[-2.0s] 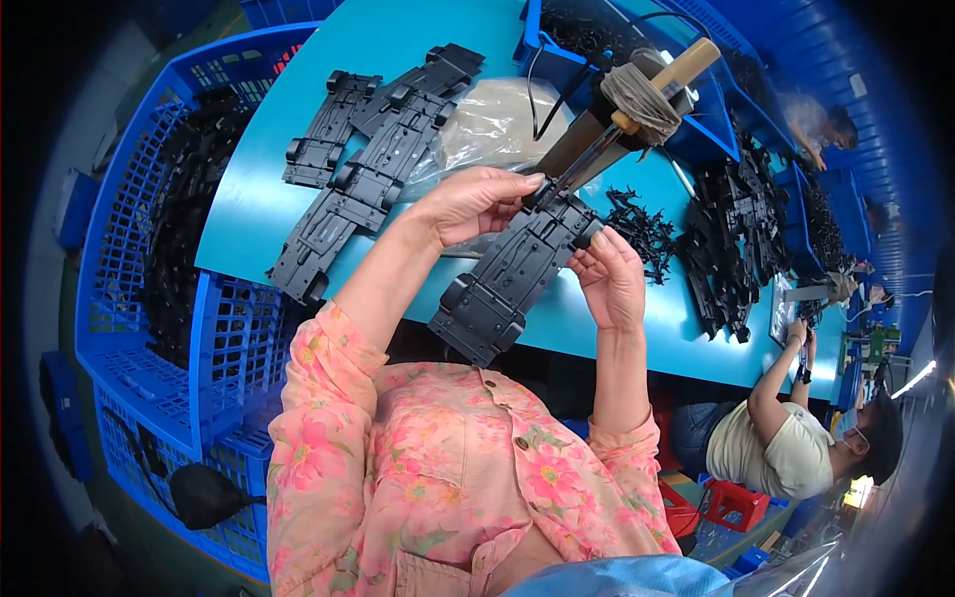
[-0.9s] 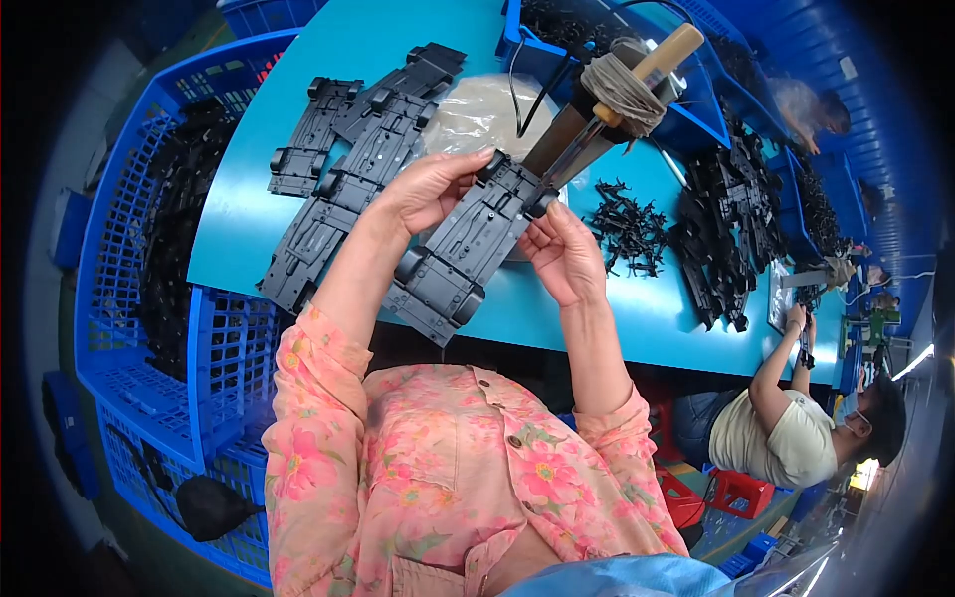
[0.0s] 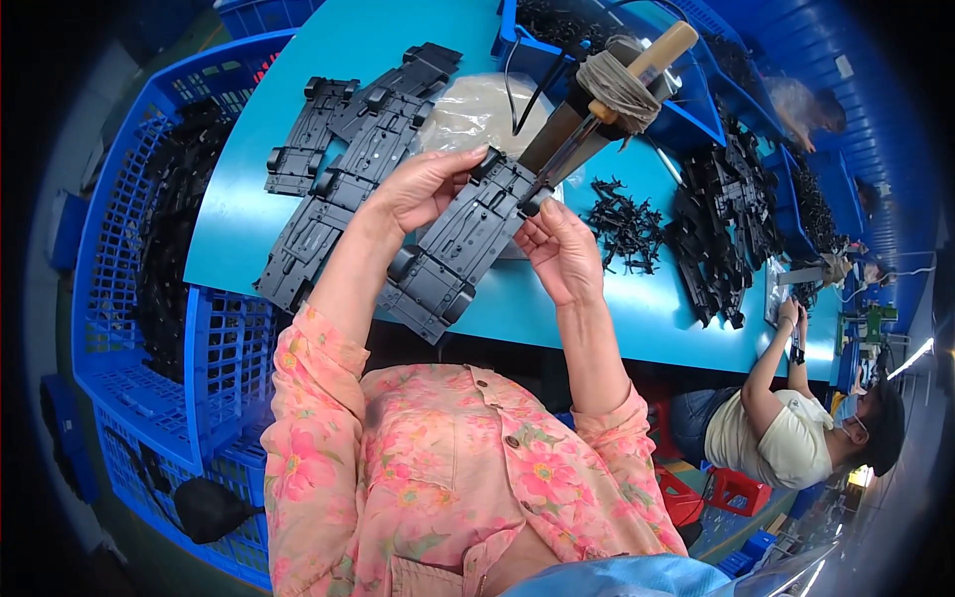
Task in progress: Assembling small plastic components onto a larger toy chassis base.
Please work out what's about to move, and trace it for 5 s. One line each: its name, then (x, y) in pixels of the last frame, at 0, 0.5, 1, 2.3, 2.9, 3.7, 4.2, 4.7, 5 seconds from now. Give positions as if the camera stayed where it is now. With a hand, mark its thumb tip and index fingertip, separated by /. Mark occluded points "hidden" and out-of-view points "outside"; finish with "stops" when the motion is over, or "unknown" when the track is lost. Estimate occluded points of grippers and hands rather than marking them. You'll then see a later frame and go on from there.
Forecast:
black toy car chassis: (466, 242) (465, 241) (466, 242) (489, 307) (748, 209) (748, 209) hidden hidden hidden
black toy car chassis: (375, 148) (375, 148) (375, 148) (375, 148) (375, 148) (375, 126) (423, 263) (461, 327) (440, 332)
left hand: (482, 148)/(491, 158) (482, 148)/(490, 158) (484, 148)/(490, 158) (466, 222)/(477, 230) (467, 264)/(475, 259) (375, 196)/(352, 135) (364, 270)/(424, 268) (402, 315)/(444, 316) (462, 304)/(475, 282)
right hand: (550, 202)/(538, 201) (550, 203)/(534, 200) (552, 204)/(537, 200) (561, 262)/(553, 258) (749, 283)/(745, 269) (634, 292)/(630, 280) (594, 297)/(592, 278) (528, 292)/(512, 274) (505, 301)/(492, 282)

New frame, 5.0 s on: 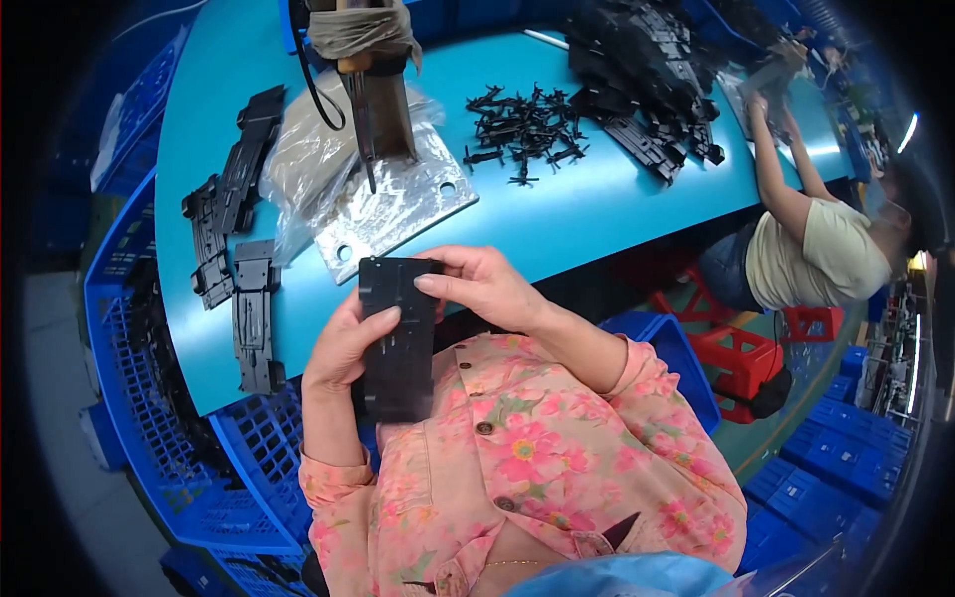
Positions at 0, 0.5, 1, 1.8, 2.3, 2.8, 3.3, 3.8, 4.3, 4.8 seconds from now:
black toy car chassis: (398, 337) (397, 306) (408, 302) (409, 306) (416, 315) (422, 325) (441, 331) stops
small black plastic component: (524, 173) (526, 172) (512, 194) (490, 216) (526, 207) (511, 213) hidden hidden hidden hidden
left hand: (389, 310)/(403, 275) (349, 284)/(366, 259) (373, 277)/(388, 254) (380, 278)/(395, 256) unknown
right hand: (429, 281)/(412, 269) (542, 185)/(542, 174) (524, 215)/(523, 206) (514, 218)/(512, 205) (546, 209)/(545, 198) (528, 213)/(526, 197) (456, 273)/(447, 262) stops

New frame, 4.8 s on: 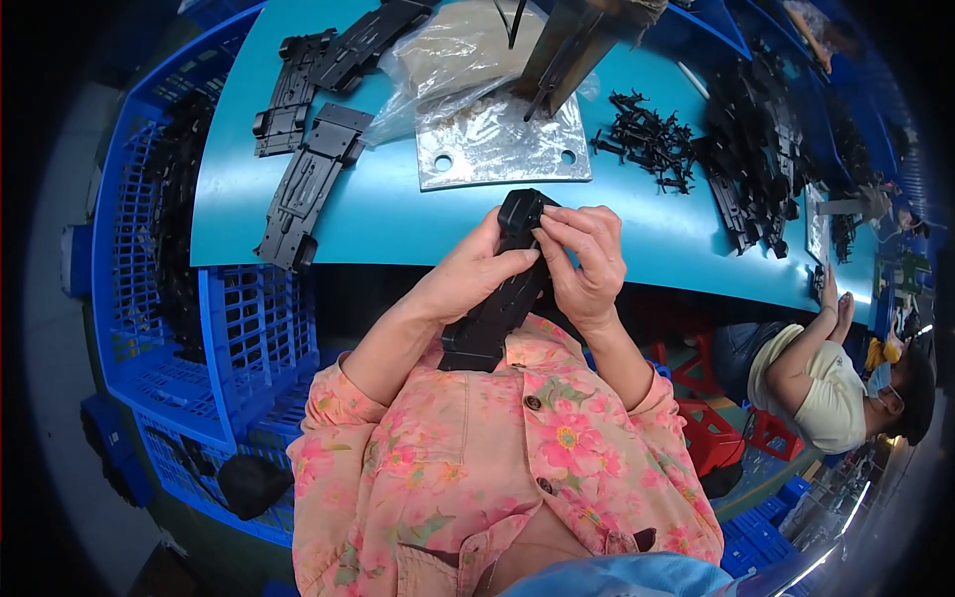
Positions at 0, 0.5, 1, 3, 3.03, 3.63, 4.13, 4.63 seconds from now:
black toy car chassis: (501, 281) (499, 286) (487, 286) (478, 282) (473, 276) (495, 258) (523, 261) (522, 241)
left hand: (534, 251)/(538, 214) (532, 259)/(538, 216) (497, 200)/(518, 214) (508, 206)/(505, 214) (507, 204)/(500, 210) (505, 207)/(494, 176) (506, 171)/(518, 178) (503, 138)/(517, 150)
right hand: (542, 233)/(550, 223) (540, 238)/(547, 227) (531, 240)/(522, 221) (537, 242)/(537, 222) (534, 242)/(534, 218) (559, 197)/(531, 188) (587, 189)/(556, 181) (588, 163)/(563, 165)

